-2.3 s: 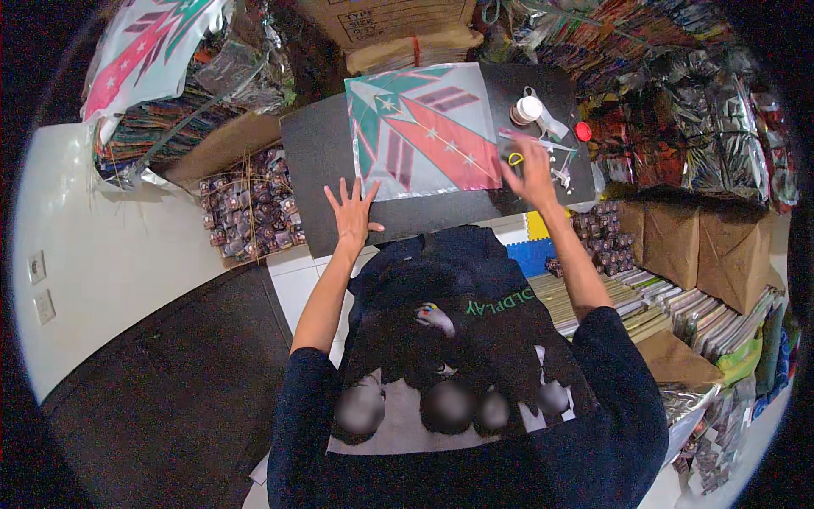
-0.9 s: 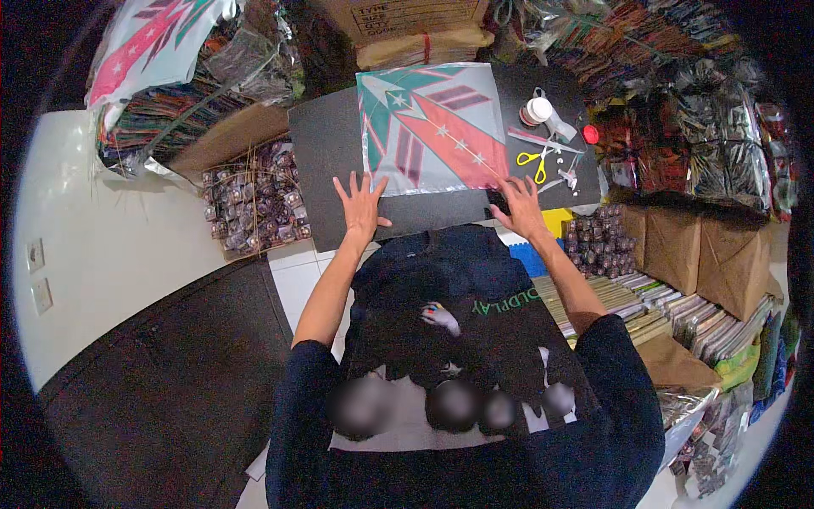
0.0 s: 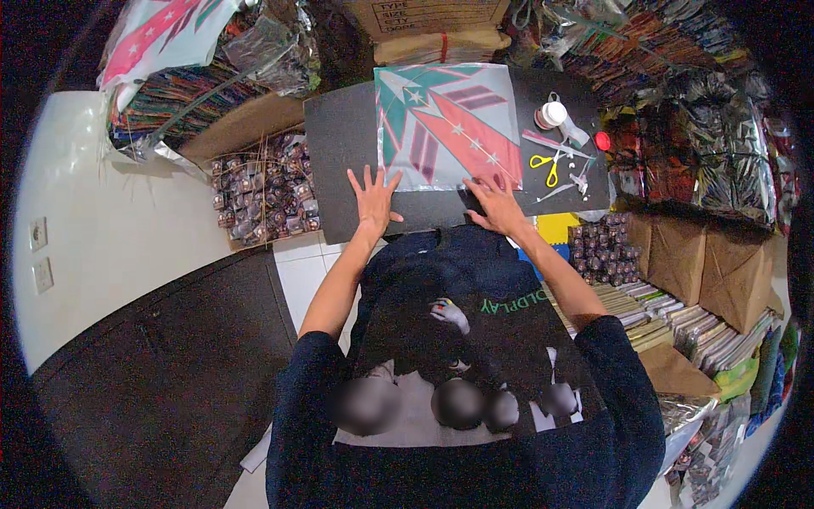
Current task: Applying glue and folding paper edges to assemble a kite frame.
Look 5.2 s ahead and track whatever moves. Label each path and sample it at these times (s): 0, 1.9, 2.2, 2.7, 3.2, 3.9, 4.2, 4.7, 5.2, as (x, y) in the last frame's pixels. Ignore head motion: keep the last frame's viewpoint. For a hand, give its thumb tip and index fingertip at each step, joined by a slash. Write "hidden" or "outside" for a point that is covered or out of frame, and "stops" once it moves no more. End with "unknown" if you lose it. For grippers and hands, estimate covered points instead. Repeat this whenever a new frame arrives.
white paper scrap: (574, 132) (575, 122) (567, 110) (487, 124) (464, 136) (451, 127) (440, 151) (449, 136) (437, 141)
right hand: (472, 213)/(468, 180) (567, 136)/(599, 124) (640, 127)/(617, 111) (559, 156)/(556, 92) (500, 169)/(541, 84) (483, 184)/(509, 97) (501, 190)/(503, 104) (500, 184)/(512, 103) (458, 198)/(495, 119)

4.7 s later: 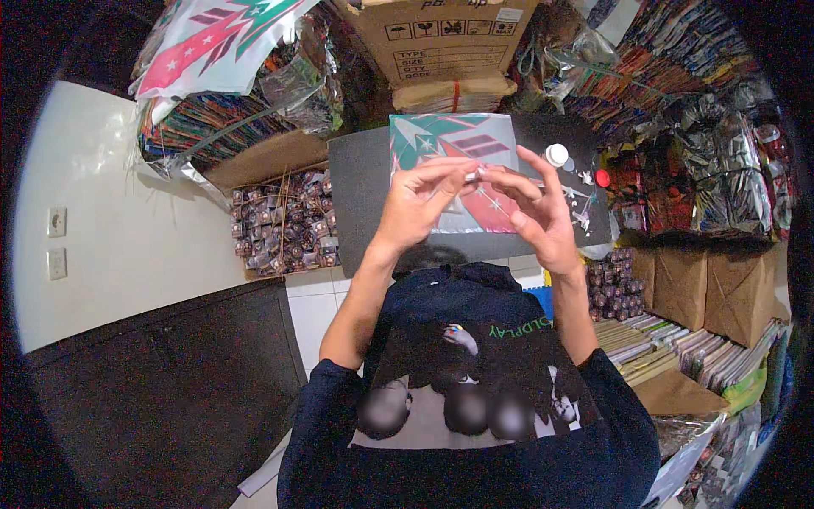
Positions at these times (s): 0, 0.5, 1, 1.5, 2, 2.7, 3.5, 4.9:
white paper scrap: (469, 177) (461, 181) (535, 199) (559, 189) stops
left hand: (462, 178)/(467, 161) (477, 182)/(466, 164) (531, 231)/(536, 207) (397, 208)/(373, 197) (391, 217)/(386, 216) (389, 223)/(388, 221) stops
right hand: (511, 217)/(520, 148) (476, 231)/(507, 163) (540, 189)/(527, 175) (565, 200)/(578, 191) (514, 226)/(514, 229) (520, 226)/(517, 230) (520, 229)/(518, 231) (512, 225)/(518, 219)

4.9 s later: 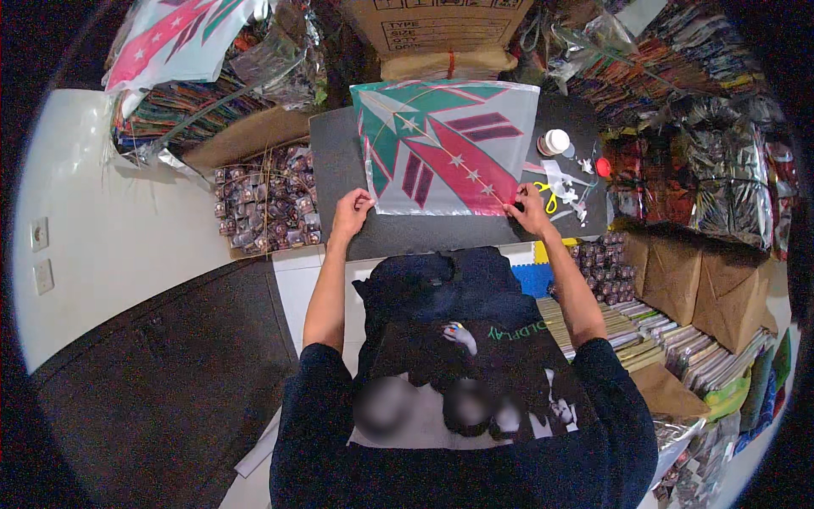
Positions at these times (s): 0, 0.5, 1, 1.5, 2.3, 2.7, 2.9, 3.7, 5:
red, green and white paper kite: (445, 149) (450, 143) (447, 148) (449, 171) (451, 183) (458, 210) (459, 217) (457, 233) (449, 225)
left hand: (373, 201)/(369, 200) (373, 195)/(368, 194) (371, 196)/(367, 193) (368, 195)/(370, 187) (371, 192)/(373, 187) (373, 194)/(373, 185) (372, 194)/(376, 184) (370, 195)/(377, 185) (391, 195)/(374, 176)
right hand: (506, 208)/(511, 202) (508, 190)/(514, 184) (510, 184)/(514, 176) (512, 184)/(513, 174) (513, 179)/(514, 170) (514, 172)/(512, 164) (515, 168)/(515, 160) (524, 177)/(512, 168) (493, 166)/(498, 149)

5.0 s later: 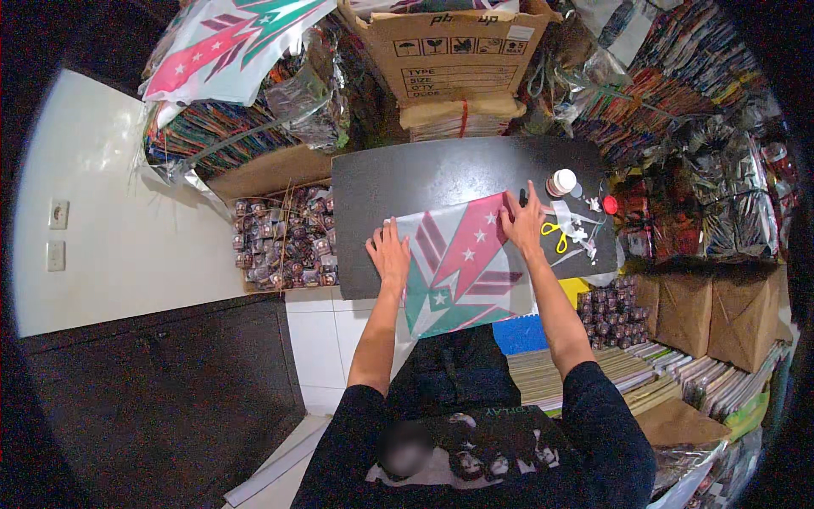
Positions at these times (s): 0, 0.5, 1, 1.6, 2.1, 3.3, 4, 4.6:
left hand: (407, 238)/(392, 219) (407, 241)/(388, 218) (406, 242)/(387, 217) (409, 241)/(384, 219) (415, 239)/(387, 219) (419, 215)/(381, 214) (440, 213)/(385, 212) (435, 212)/(386, 213)
right hand: (505, 210)/(510, 193) (506, 207)/(509, 193) (502, 207)/(506, 195) (501, 201)/(506, 195) (502, 202)/(507, 195) (496, 199)/(506, 195) (474, 202)/(508, 193) (476, 203)/(508, 193)

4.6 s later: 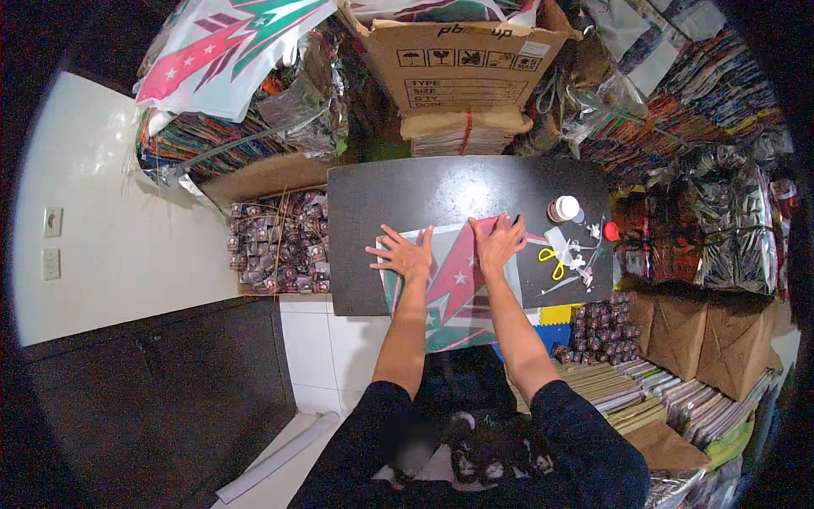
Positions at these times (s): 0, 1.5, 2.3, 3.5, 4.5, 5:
red, green and white paper kite: (450, 282) (449, 282) (451, 284) (456, 270) (452, 199) (439, 188)
left hand: (430, 229)/(380, 228) (429, 229)/(375, 227) (422, 229)/(374, 227) (388, 242)/(385, 242) (385, 266)/(384, 259) (385, 258)/(382, 246)
right hand: (472, 222)/(506, 212) (466, 223)/(508, 213) (496, 215)/(511, 218) (511, 242)/(523, 247) (554, 253)/(553, 256) (535, 251)/(540, 254)

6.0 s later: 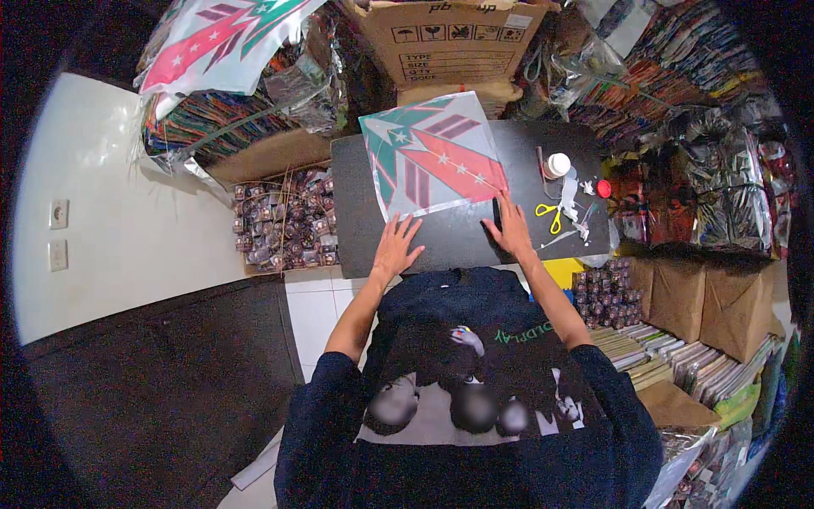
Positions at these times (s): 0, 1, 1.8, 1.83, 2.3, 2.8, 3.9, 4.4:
left hand: (424, 248)/(421, 220) (420, 247)/(411, 217) (403, 240)/(389, 217) (402, 240)/(388, 217) (415, 217)/(392, 195) (432, 240)/(424, 211) (423, 267)/(413, 232) (421, 271)/(418, 239)
right hand: (484, 222)/(498, 193) (477, 221)/(489, 190) (490, 218)/(503, 192) (490, 219)/(503, 193) (487, 218)/(495, 196) (546, 166)/(562, 150) (449, 237)/(444, 210) (438, 258)/(421, 231)

